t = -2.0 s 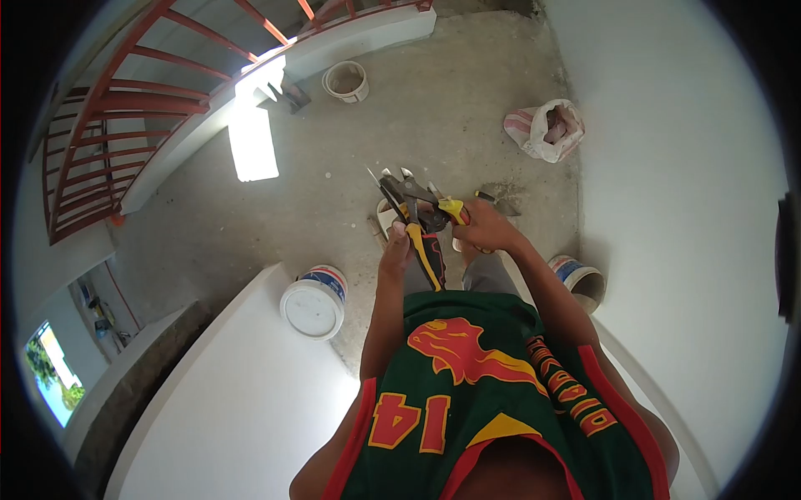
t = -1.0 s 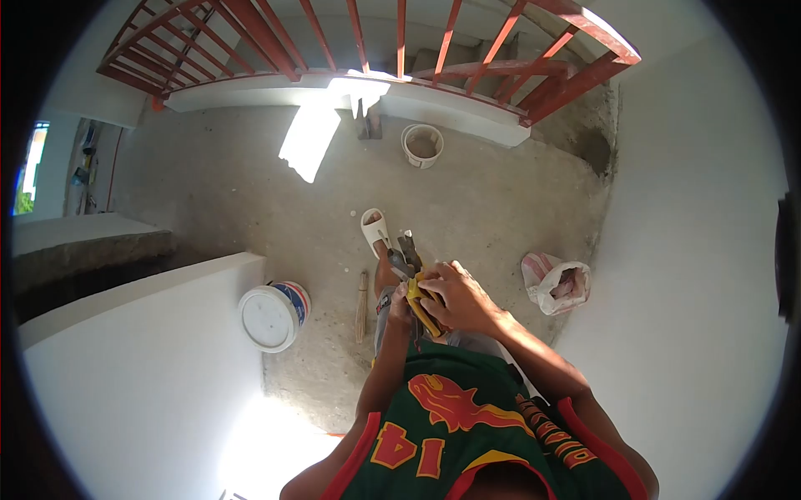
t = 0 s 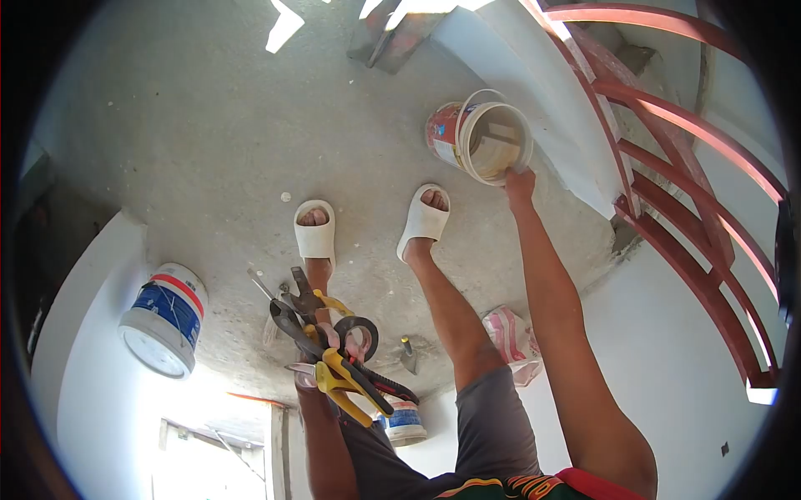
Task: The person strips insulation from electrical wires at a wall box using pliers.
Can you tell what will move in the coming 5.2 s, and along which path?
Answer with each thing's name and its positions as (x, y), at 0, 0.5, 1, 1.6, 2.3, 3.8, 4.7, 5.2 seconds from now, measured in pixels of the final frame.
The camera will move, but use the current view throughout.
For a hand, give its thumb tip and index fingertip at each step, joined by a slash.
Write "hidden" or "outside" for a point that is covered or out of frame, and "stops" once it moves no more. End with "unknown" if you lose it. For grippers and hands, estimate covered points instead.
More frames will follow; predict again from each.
bunch of hand tools and tape: (330, 350) (327, 336) (304, 337) (379, 351) (407, 362) (353, 374) (296, 383) (311, 358)
yellow-handled cutting pliers: (332, 371) (330, 357) (302, 359) (371, 367) (414, 371) (353, 390) (295, 400) (311, 373)
yellow-handled combination pliers: (313, 300) (309, 295) (297, 291) (385, 309) (419, 322) (334, 339) (272, 354) (281, 324)
rectangular plastering trowel: (390, 35) (387, 33) (435, 188) (553, 180) hidden (536, 156) stops
small pointed trowel: (408, 355) (408, 355) (408, 355) (408, 355) (408, 355) (550, 177) stops
short stick broom: (272, 322) (272, 322) (272, 322) (272, 322) (272, 322) (272, 322) (300, 252) (449, 69)
left hand: (311, 385)/(331, 344) (312, 376)/(332, 334) (285, 371)/(311, 333) (345, 371)/(384, 344) (409, 374)/(425, 347) (334, 402)/(350, 369) (282, 403)/(291, 377) (294, 386)/(304, 351)
right hand: (502, 162)/(509, 161) (369, 21)/(396, 36) (447, 218)/(458, 197) (557, 197)/(554, 205) (397, 347)/(398, 354) (542, 187)/(552, 185) (341, 234)/(327, 222) (510, 60)/(493, 48)

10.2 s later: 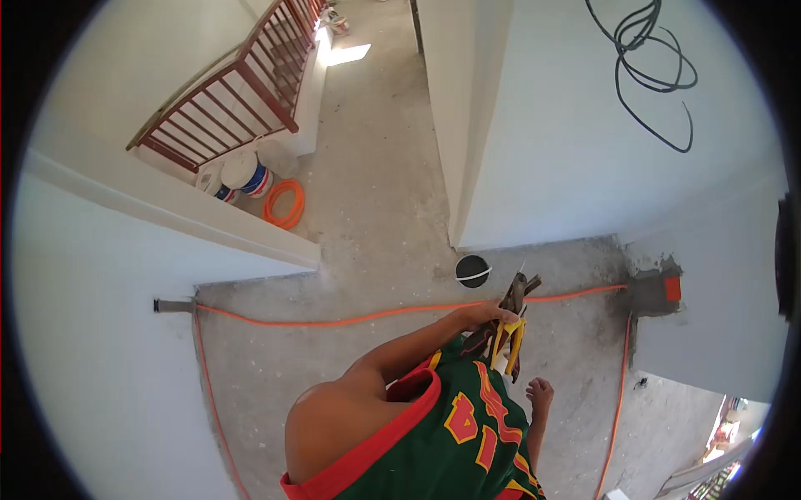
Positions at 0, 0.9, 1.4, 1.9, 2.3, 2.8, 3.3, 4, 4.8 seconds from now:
bunch of hand tools and tape: (506, 325) (448, 388) (446, 408) (468, 399) (485, 390) (523, 379) (510, 343) (496, 331) (492, 333)
yellow-handled cutting pliers: (509, 327) (445, 382) (438, 404) (464, 396) (483, 386) (530, 374) (514, 346) (503, 335) (506, 338)
left hand: (515, 321)/(519, 314) (434, 383)/(449, 369) (428, 410)/(439, 394) (449, 397)/(466, 382) (477, 379)/(491, 374) (536, 369)/(530, 360) (517, 346)/(512, 344) (504, 332)/(496, 332) (484, 333)/(482, 329)
right hand: (534, 381)/(534, 378) (564, 335)/(563, 334) (551, 301)/(548, 298) (580, 365)/(579, 367) (545, 420)/(548, 422) (552, 412)/(550, 412) (513, 352)/(514, 346) (503, 340)/(505, 336) (499, 341)/(499, 342)

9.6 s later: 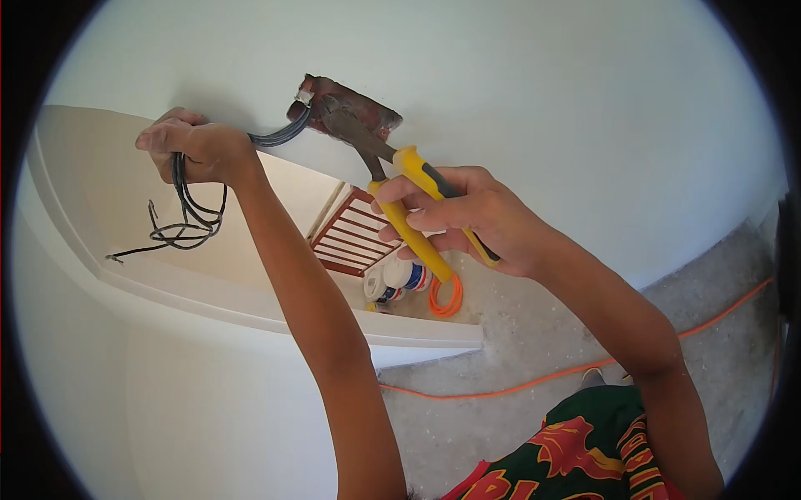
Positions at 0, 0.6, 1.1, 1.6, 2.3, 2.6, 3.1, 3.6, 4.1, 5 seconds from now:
yellow-handled cutting pliers: (390, 169) (397, 134) (394, 130) (393, 132) (443, 228) (526, 270) (575, 344) (614, 408) (594, 414) (561, 310)
bundle of black electrical wires: (190, 200) (205, 184) (203, 187) (203, 189) (184, 200) (319, 199) (418, 175) (417, 182) outside (341, 30)
left hand: (136, 142)/(197, 135) (134, 152)/(192, 138) (134, 151)/(190, 138) (134, 152)/(187, 141) (138, 138)/(197, 128) (309, 128)/(266, 110) (405, 202)/(275, 75) (360, 135)/(344, 55) outside outside
right hand: (414, 213)/(384, 199) (424, 171)/(390, 165) (419, 162)/(389, 163) (408, 140)/(411, 178) (443, 258)/(453, 283) (536, 308)/(551, 284) (575, 371)/(587, 347) (603, 430)/(618, 415) (582, 435)/(593, 427) (557, 334)/(572, 321)

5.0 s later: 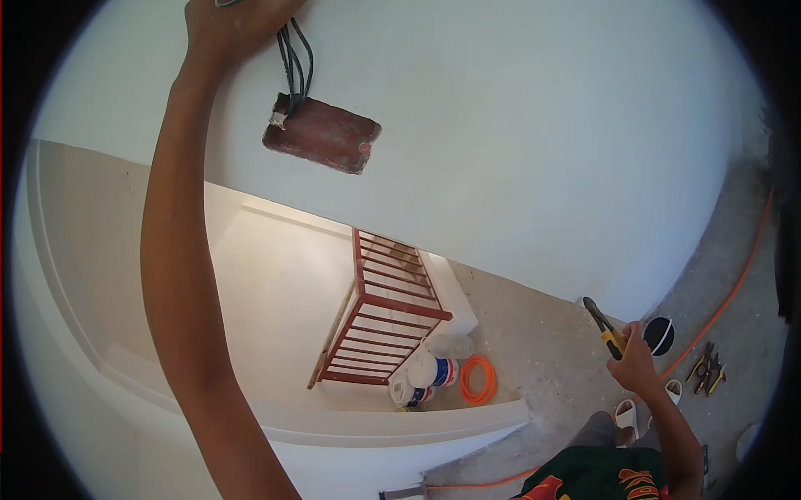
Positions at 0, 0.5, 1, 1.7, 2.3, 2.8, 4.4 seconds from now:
yellow-handled cutting pliers: (608, 334) (586, 312) (371, 158) (374, 156) (398, 190) (420, 222) (692, 433)
bundle of black electrical wires: (295, 60) (303, 64) (302, 61) (295, 65) (306, 56) (313, 50) hidden
left hand: outside/(250, 6) outside/(266, 2) outside/(242, 7) outside unknown
right hand: (614, 360)/(625, 340) (602, 346)/(598, 318) (472, 189)/(430, 149) (411, 181)/(422, 159) unknown

